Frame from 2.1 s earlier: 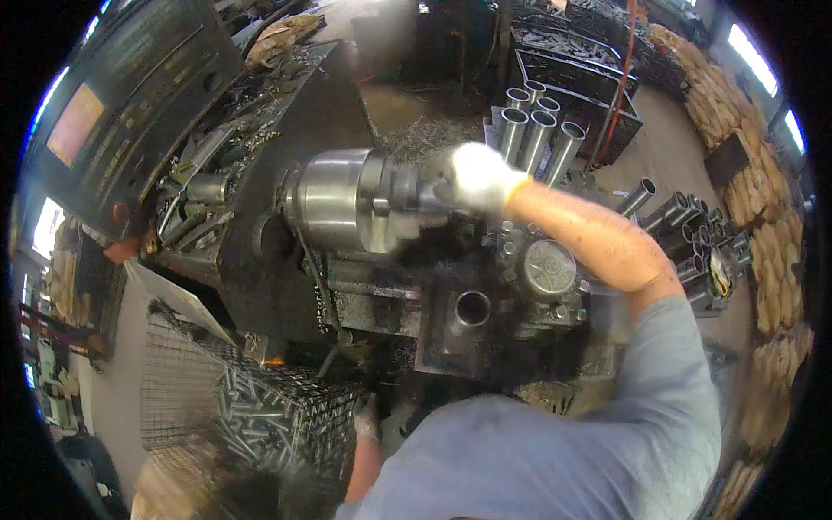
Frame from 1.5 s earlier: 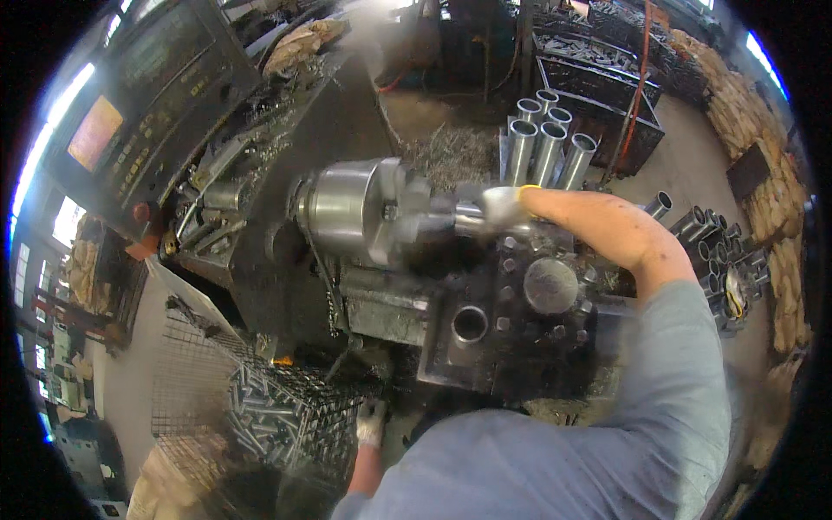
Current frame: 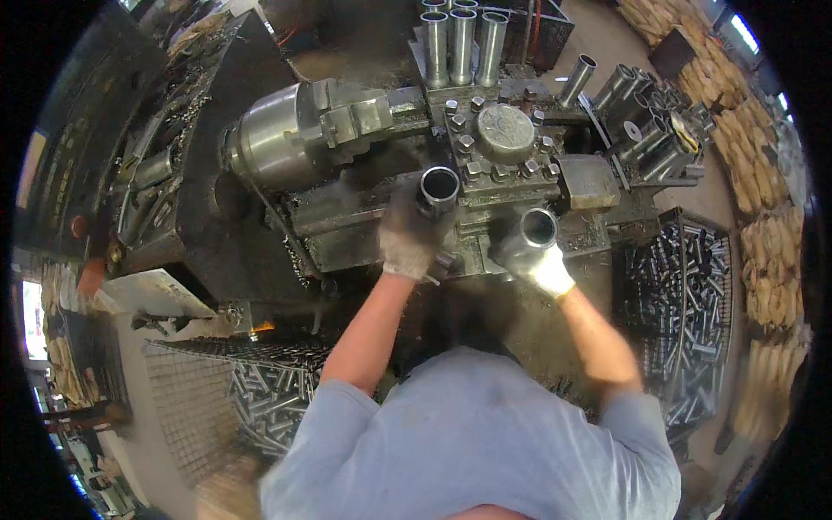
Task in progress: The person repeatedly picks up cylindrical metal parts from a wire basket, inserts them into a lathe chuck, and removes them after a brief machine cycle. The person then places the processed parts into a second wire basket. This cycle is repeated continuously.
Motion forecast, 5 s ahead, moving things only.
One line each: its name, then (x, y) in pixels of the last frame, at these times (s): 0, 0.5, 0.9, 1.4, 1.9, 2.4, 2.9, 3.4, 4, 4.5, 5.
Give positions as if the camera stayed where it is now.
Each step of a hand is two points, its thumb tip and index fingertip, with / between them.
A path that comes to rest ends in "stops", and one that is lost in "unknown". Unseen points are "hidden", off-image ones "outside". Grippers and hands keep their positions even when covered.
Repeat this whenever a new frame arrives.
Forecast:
flared steel tube: (533, 234) (530, 232) (530, 232) (530, 232) (530, 232) (530, 232) (530, 232) (530, 232) (413, 411) outside outside
flared steel tube: (437, 196) (346, 262) (348, 192) (407, 101) (398, 102) (405, 103) (405, 103) (405, 103) hidden hidden hidden
steel split sleeve half: hidden (345, 270) (372, 225) hidden hidden hidden hidden hidden hidden hidden hidden
steel split sleeve half: (442, 265) (417, 246) (383, 202) hidden hidden hidden hidden hidden hidden hidden hidden
left hand: (450, 219)/(416, 186) (299, 236)/(341, 219) (320, 200)/(330, 173) (313, 132)/(302, 85) (268, 345)/(279, 338) (262, 346)/(262, 338) (114, 186)/(85, 176) (343, 324)/(331, 313) (433, 462)/(422, 461) outside/(506, 516) (606, 511)/(617, 501)
right hand: (508, 257)/(514, 240) (430, 257)/(430, 243) (384, 256)/(386, 200) (445, 121)/(445, 107) (417, 123)/(407, 112) (499, 127)/(496, 122) (603, 130)/(597, 118) (580, 247)/(576, 223) (424, 396)/(408, 368) outside outside

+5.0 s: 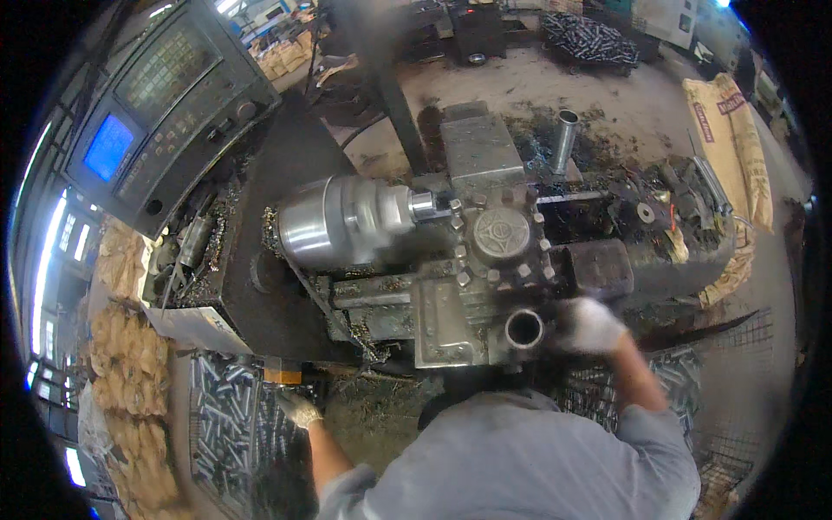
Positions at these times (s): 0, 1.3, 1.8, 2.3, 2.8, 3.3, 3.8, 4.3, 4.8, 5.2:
flared steel tube: (523, 334) (523, 334) (523, 334) (523, 334) (523, 334) (523, 334) (384, 367) (362, 307) (445, 199) (422, 203)
flared steel tube: (422, 204) (422, 204) (421, 205) (421, 176) (430, 339) hidden hidden hidden hidden hidden
steel split sleeve half: hidden hidden hidden (462, 181) (447, 353) (418, 378) (383, 368) (390, 336) hidden hidden
steel split sleeve half: hidden hidden hidden (454, 159) (456, 345) (450, 340) (448, 339) (398, 318) hidden hidden
left hand: (284, 390)/(275, 390) (405, 444)/(399, 439) (411, 445)/(408, 440) (383, 366)/(378, 352) (433, 334)/(446, 326) (403, 347)/(427, 351) (375, 333)/(399, 336) (363, 331)/(366, 299) (340, 236)/(317, 184) (351, 292)/(335, 269)
right hand: (547, 344)/(541, 317) (510, 109)/(514, 103) (448, 222)/(452, 204) (497, 187)/(485, 137) (447, 369)/(454, 343) (596, 384)/(617, 350) (451, 346)/(453, 323) (396, 358)/(401, 291) (486, 197)/(473, 179) (451, 225)/(452, 203)

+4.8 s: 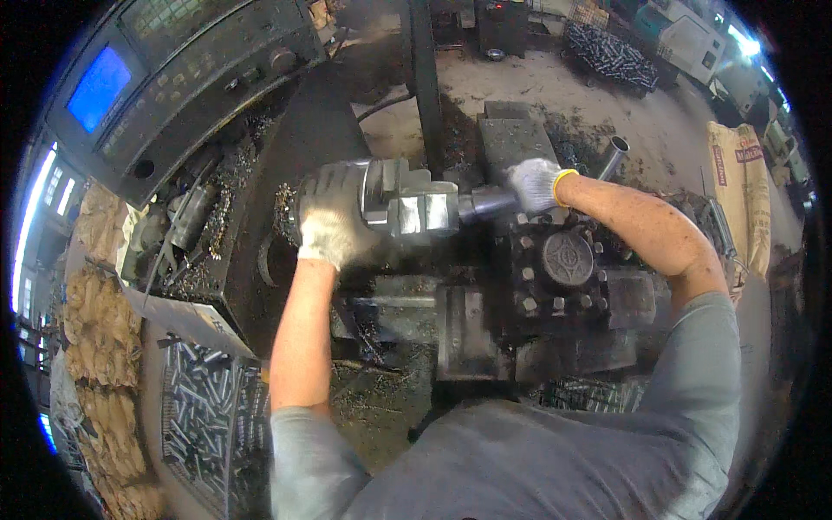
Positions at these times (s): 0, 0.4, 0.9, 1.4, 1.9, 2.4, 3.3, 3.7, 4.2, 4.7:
flared steel tube: (486, 203) (460, 203) (456, 196) (468, 207) (468, 207) hidden hidden hidden hidden hidden
left hand: (374, 227)/(359, 166) (381, 291)/(368, 265) (279, 387)/(290, 382) (277, 375)/(249, 368) (273, 115)/(238, 80) outside outside outside (221, 484)/(216, 483) (222, 484)/(217, 480)
right hand: (527, 208)/(514, 187) (486, 230)/(486, 207) (473, 226)/(456, 197) (549, 269)/(541, 228) (501, 406)/(495, 379) (397, 461)/(387, 454) outside (259, 498)/(256, 491) (191, 425)/(182, 411) (189, 412)/(188, 403)

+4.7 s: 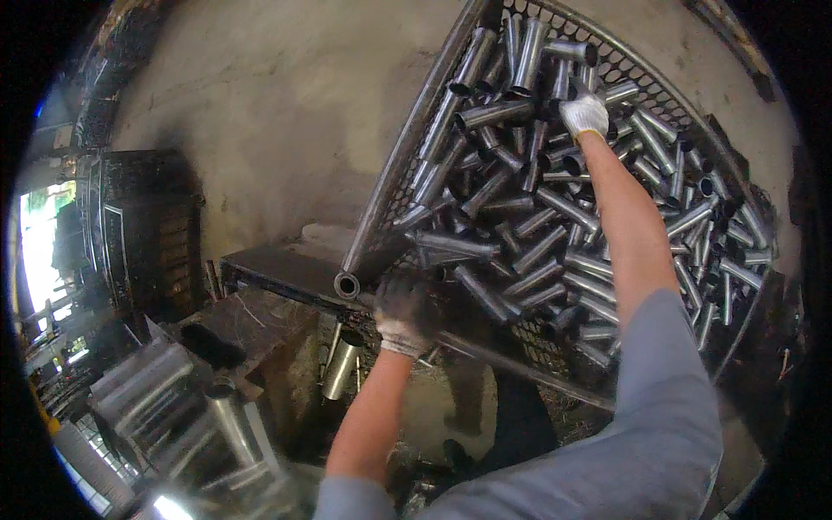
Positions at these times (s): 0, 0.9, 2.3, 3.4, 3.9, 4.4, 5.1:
flared steel tube: (585, 81) outside outside outside outside outside outside
left hand: (431, 301)/(433, 281) outside outside outside outside outside outside
right hand: (560, 98)/(577, 95) outside outside outside outside outside outside

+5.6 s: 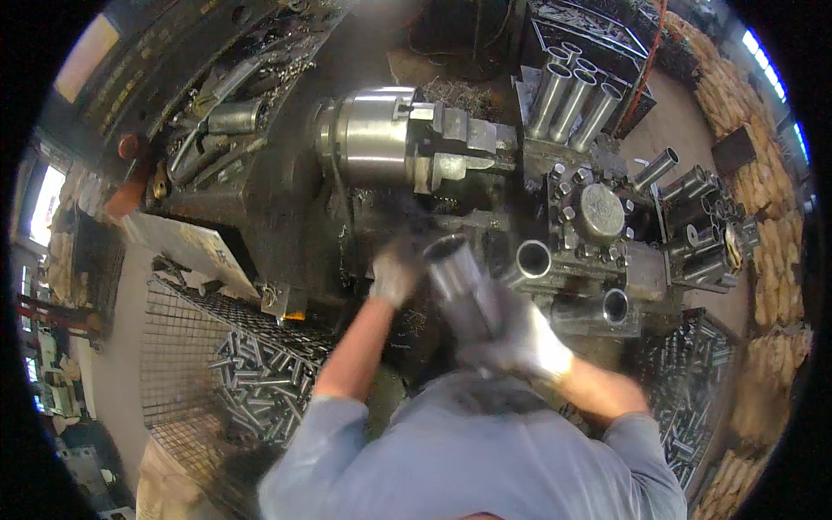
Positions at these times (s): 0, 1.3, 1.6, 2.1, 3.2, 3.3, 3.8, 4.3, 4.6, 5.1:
flared steel tube: (591, 309) (591, 309) (591, 309) (591, 309) (382, 502) outside outside outside stops
flared steel tube: (462, 289) (505, 146) (507, 146) (507, 146) hidden hidden hidden hidden hidden hidden
left hand: (438, 231)/(426, 217) (270, 324)/(281, 329) (255, 313)/(240, 315) (190, 102)/(157, 81) (409, 517)/(398, 513) outside outside outside outside outside
right hand: (464, 355)/(474, 292) (502, 168)/(490, 137) (642, 183)/(641, 163) (645, 339)/(649, 328) (405, 490)/(402, 480) outside/(394, 519) outside outside outside outside

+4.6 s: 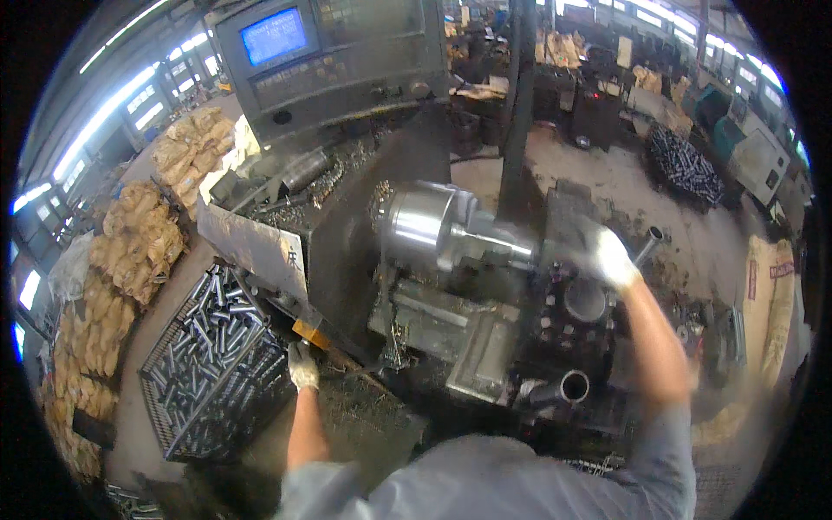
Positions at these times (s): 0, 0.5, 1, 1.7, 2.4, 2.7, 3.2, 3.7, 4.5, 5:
flared steel tube: (520, 250) (520, 250) (520, 250) (535, 250) (473, 354) (516, 436) hidden hidden hidden hidden
flared steel tube: (558, 390) (558, 390) (558, 390) (558, 390) (558, 390) (558, 390) (566, 393) (416, 369) (533, 253) (523, 246)
steel split sleeve half: hidden hidden hidden hidden (476, 383) (448, 372) (463, 387) (408, 370) hidden hidden
steel split sleeve half: hidden hidden hidden hidden (489, 377) (500, 372) (500, 372) (491, 358) hidden hidden
left hand: (302, 341)/(299, 343) (336, 410)/(332, 408) (491, 349)/(495, 323) (443, 234)/(442, 186) (485, 353)/(492, 352) (456, 350)/(471, 349) (461, 357)/(481, 371) (421, 334)/(441, 345) (362, 380)/(366, 375) (297, 349)/(308, 356)
right hand: (565, 254)/(570, 235) (608, 205)/(605, 202) (572, 222)/(575, 213) (562, 270)/(565, 259) (469, 401)/(491, 374) (506, 481)/(517, 475) (546, 407)/(565, 395) (485, 369)/(495, 361) (554, 279)/(555, 260) (530, 268)/(531, 251)

